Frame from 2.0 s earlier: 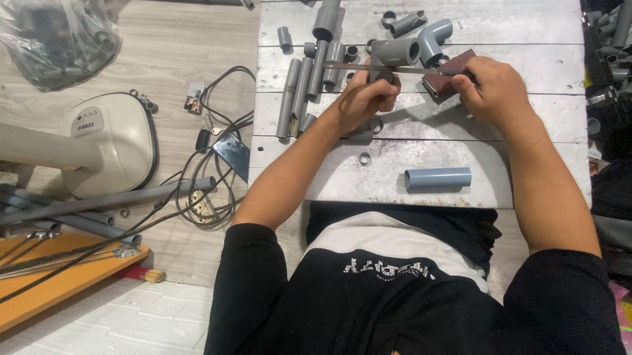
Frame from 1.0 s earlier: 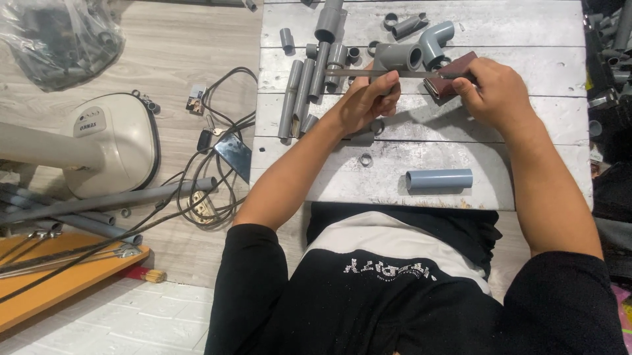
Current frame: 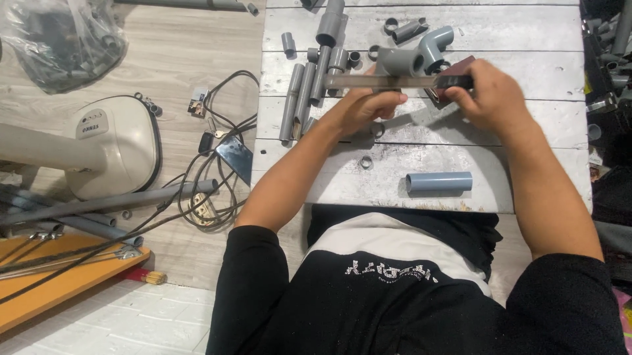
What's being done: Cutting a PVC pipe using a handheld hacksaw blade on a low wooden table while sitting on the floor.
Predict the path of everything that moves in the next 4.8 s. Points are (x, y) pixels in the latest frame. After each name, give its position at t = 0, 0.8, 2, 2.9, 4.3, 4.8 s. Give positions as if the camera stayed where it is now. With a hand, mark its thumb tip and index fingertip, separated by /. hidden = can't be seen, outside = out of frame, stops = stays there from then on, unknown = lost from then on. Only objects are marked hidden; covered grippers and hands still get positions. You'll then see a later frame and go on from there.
hacksaw blade with black handle: (399, 82) (388, 90) (414, 74) (387, 82) (410, 69) (424, 62)
gray PVC pipe assembly with side branch: (396, 67) (402, 79) (388, 61) (401, 67) (390, 57) (394, 56)
left hand: (400, 98)/(399, 99) (408, 110)/(409, 83) (396, 94)/(401, 67) (404, 100)/(408, 66) (400, 89)/(397, 81) (415, 81)/(403, 79)
right hand: (446, 86)/(464, 79) (437, 99)/(454, 88) (460, 78)/(482, 71) (436, 83)/(456, 71) (464, 76)/(483, 68) (485, 61)/(500, 61)

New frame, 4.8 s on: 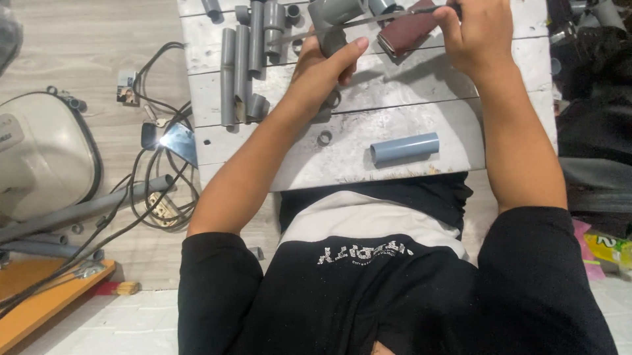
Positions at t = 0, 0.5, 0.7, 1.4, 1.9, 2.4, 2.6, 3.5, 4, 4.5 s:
hacksaw blade with black handle: (371, 20) (317, 28) (331, 23) (336, 24) (334, 24) (318, 18) (317, 18) (315, 29) (314, 30) (330, 15)
gray PVC pipe assembly with side branch: (334, 18) (335, 16) (323, 8) (293, 7) (316, 12) (326, 3) (347, 8) (344, 20) (343, 21) outside
left hand: (361, 45)/(349, 44) (355, 47)/(337, 20) (343, 39)/(322, 5) (312, 40)/(293, 10) (335, 45)/(321, 8) (344, 38)/(333, 12) (356, 43)/(352, 5) (350, 48)/(341, 11) (350, 50)/(342, 14) (332, 29)/(327, 24)
right hand: (435, 12)/(451, 10) (384, 42)/(408, 35) (404, 29)/(413, 22) (389, 40)/(408, 32) (392, 47)/(395, 40) (390, 43)/(411, 38) (385, 42)/(407, 37) (392, 37)/(411, 43) (391, 36)/(407, 42) (393, 34)/(408, 21)

